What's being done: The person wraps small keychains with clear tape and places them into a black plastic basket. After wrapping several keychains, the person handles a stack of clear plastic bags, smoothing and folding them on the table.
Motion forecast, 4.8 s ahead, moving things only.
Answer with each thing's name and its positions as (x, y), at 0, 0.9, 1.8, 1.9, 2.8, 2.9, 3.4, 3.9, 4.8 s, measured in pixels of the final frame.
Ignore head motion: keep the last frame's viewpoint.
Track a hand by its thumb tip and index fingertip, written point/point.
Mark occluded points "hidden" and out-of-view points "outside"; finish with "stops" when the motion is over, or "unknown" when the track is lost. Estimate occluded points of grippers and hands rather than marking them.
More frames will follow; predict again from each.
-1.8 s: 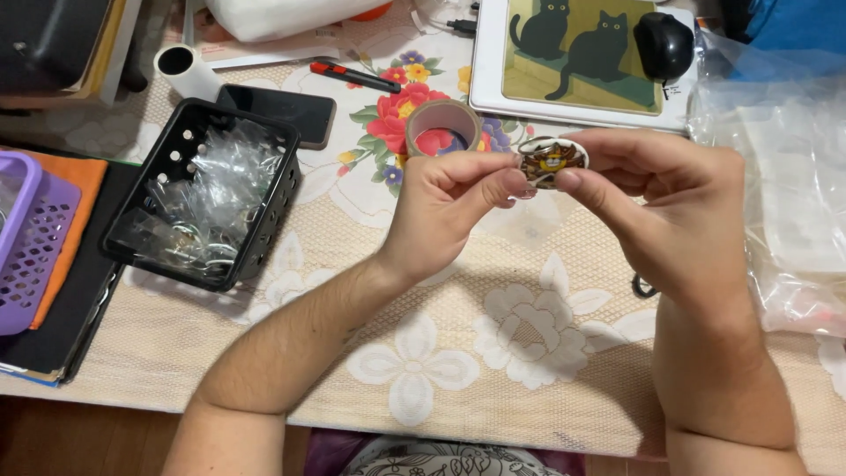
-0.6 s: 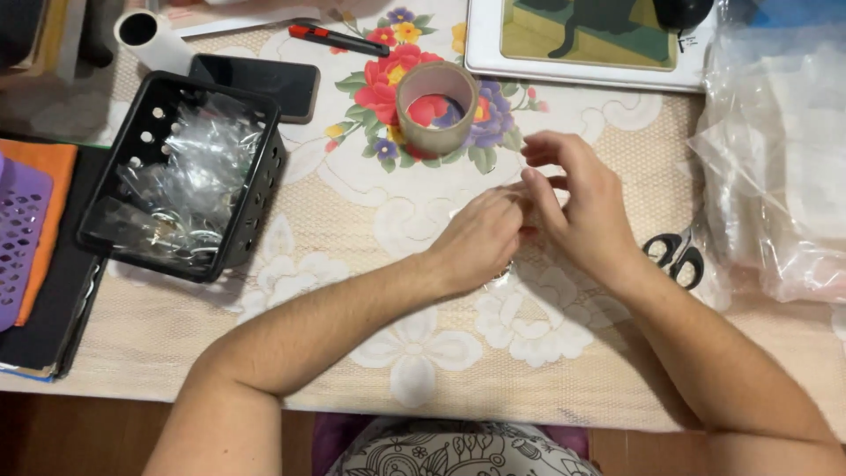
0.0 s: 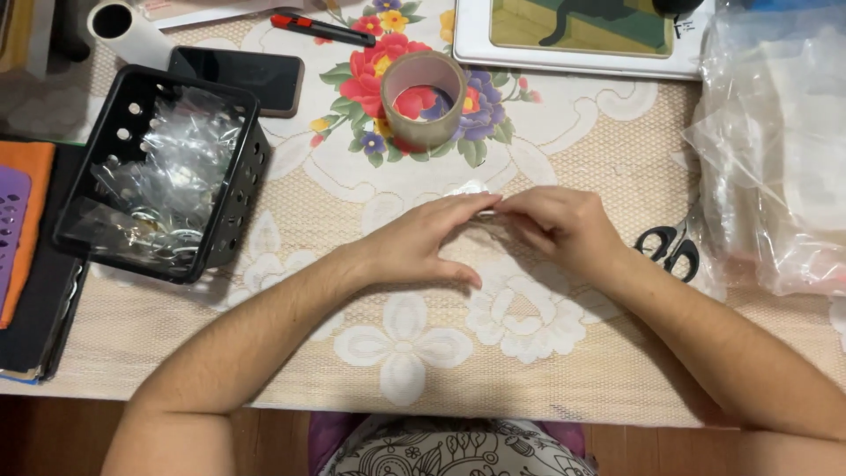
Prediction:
round keychain in small clear bag: (478, 209) (483, 151) (76, 108) (49, 94) (150, 105) (173, 110) hidden hidden hidden
black plastic basket: (161, 175) (161, 175) (161, 175) (161, 175) (161, 175) (161, 175) (161, 175) (168, 174) (219, 152)
left hand: (483, 289)/(497, 199) (464, 168)/(431, 76) (84, 99)/(53, 61) (71, 91)/(33, 63) (148, 121)/(140, 104) (155, 124)/(159, 107) (211, 286)/(54, 202) (239, 283)/(67, 235) (265, 301)/(244, 284)
right hand: (507, 217)/(498, 210) (513, 102)/(507, 107) (255, 133)/(242, 139) (183, 108)/(146, 115) (179, 158)/(221, 151) (180, 157)/(219, 148) (232, 119)/(223, 104) (279, 199)/(276, 168) (261, 105)/(292, 132)

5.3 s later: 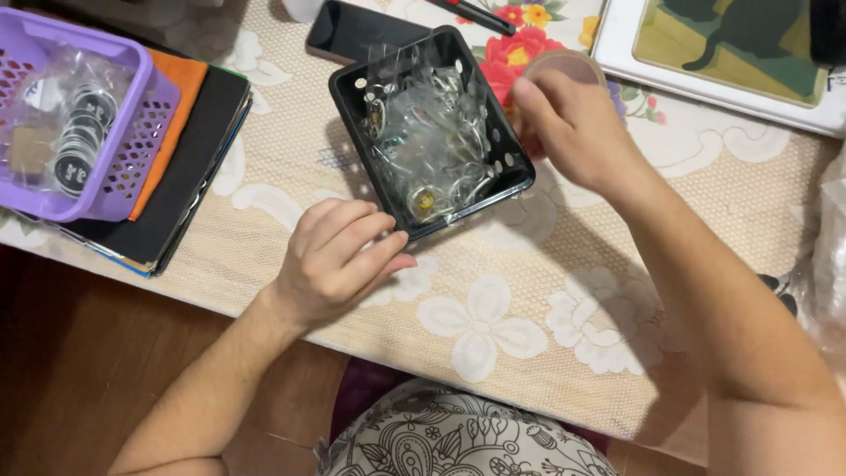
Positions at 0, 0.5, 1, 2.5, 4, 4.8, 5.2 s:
left hand: (417, 261)/(399, 239) (424, 247)/(420, 232) (421, 236)/(416, 229) (465, 207)/(455, 205) (348, 259)/(336, 227) (357, 231)/(353, 230) (346, 251)/(347, 255)
right hand: (516, 83)/(527, 127) (537, 195)/(528, 204) (465, 218)/(464, 220) (534, 181)/(545, 144) (594, 215)/(586, 241) (554, 230)/(540, 250) (540, 243)/(525, 251)

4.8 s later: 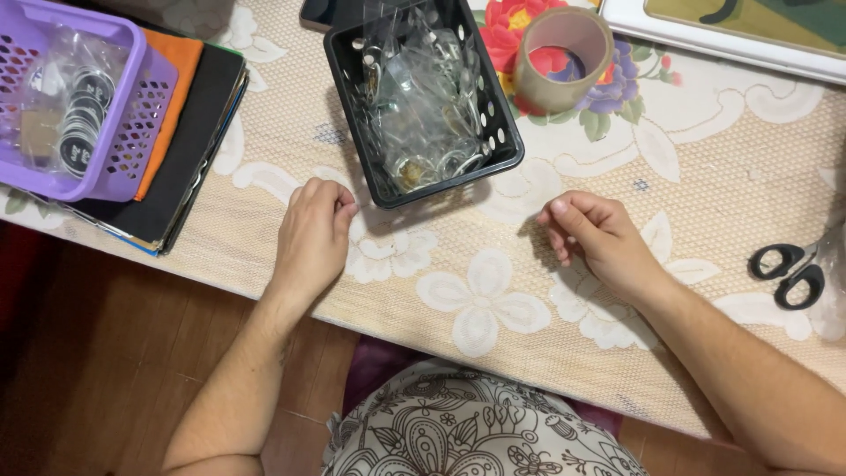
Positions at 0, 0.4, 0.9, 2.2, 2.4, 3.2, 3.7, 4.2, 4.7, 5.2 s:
left hand: (354, 209)/(350, 208) (343, 229)/(344, 233) (534, 294)/(527, 279) (528, 262)/(524, 251) (534, 264)/(541, 242) (478, 176)/(480, 171) (471, 181)/(473, 184) stops
right hand: (554, 202)/(540, 224) (539, 216)/(524, 226) (532, 241)/(496, 243) (547, 193)/(517, 199) (539, 195)/(519, 220) (510, 133)/(526, 147) (513, 129)/(517, 135) (528, 146)/(506, 136) (512, 164)/(501, 174) (515, 158)/(515, 173)

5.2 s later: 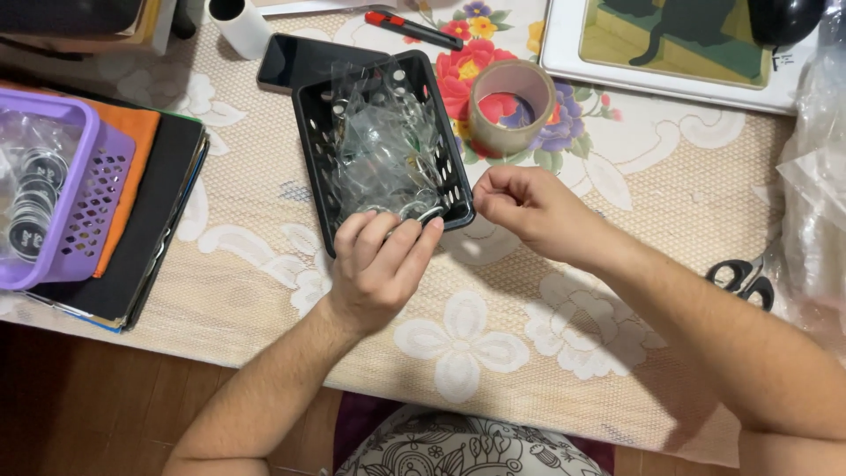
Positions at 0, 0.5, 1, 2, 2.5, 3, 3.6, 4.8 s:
black plastic basket: (382, 151) (383, 153) (385, 157) (385, 157) (385, 157) (385, 157) (385, 157) (318, 146)
left hand: (433, 230)/(436, 228) (458, 261)/(441, 223) (486, 298)/(497, 280) (612, 247)/(647, 194) (717, 207)/(682, 98) (762, 154)/(701, 62) (753, 190)/(703, 61) (348, 252)/(217, 157)
right hand: (478, 202)/(480, 216) (442, 134)/(457, 160) (495, 236)/(465, 255) (707, 144)/(685, 154) (705, 168)/(614, 80) (776, 157)/(685, 64) (595, 211)/(604, 195) (478, 167)/(457, 163)

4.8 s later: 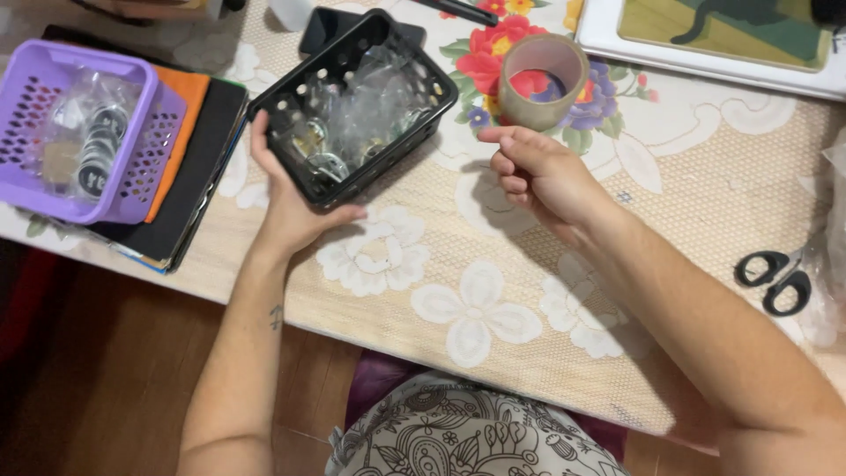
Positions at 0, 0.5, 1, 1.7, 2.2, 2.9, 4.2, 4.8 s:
black plastic basket: (354, 111) (115, 137) outside outside hidden hidden hidden hidden
roll of packing tape: (542, 81) (542, 81) (542, 81) (542, 81) (542, 81) (543, 79) outside outside
left hand: (376, 218)/(262, 118) (177, 218)/outside outside (9, 187)/outside (56, 195)/(47, 177) (543, 131)/(555, 29) outside (588, 50)/(595, 26)
right hand: (507, 139)/(487, 135) (511, 133)/(500, 139) (554, 124)/(543, 131) (619, 109)/(604, 109) (593, 150)/(573, 153) (722, 243)/(728, 228) (647, 60)/outside outside

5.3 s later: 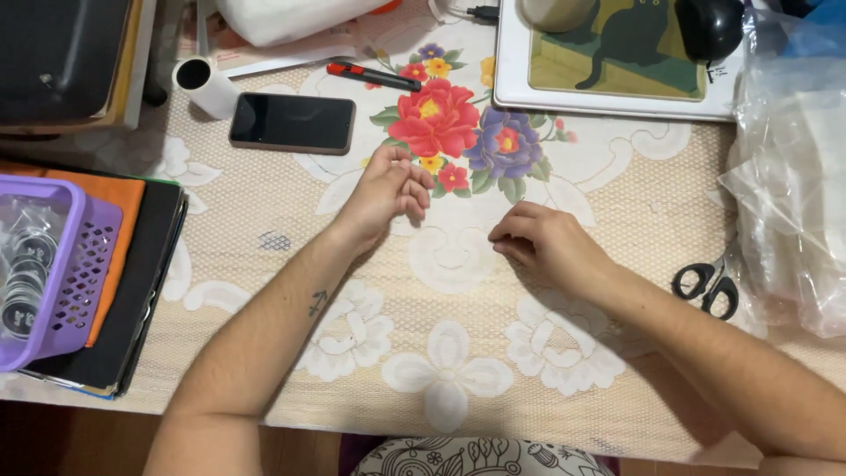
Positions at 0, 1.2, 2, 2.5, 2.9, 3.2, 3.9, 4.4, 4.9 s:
large clear pack of plastic bags: (791, 192) (791, 192) (838, 176) outside (838, 166) (623, 173) (551, 211) (531, 226) (530, 227)
left hand: (407, 161)/(411, 157) (426, 27)/(434, 36) (737, 174)/(704, 165) (819, 153)/(787, 165) (783, 150)/(780, 147) (630, 184)/(636, 195) (413, 213)/(413, 202) (369, 221)/(357, 213) (416, 232)/(431, 221)
right hand: (497, 246)/(493, 237) (538, 180)/(552, 136) unknown

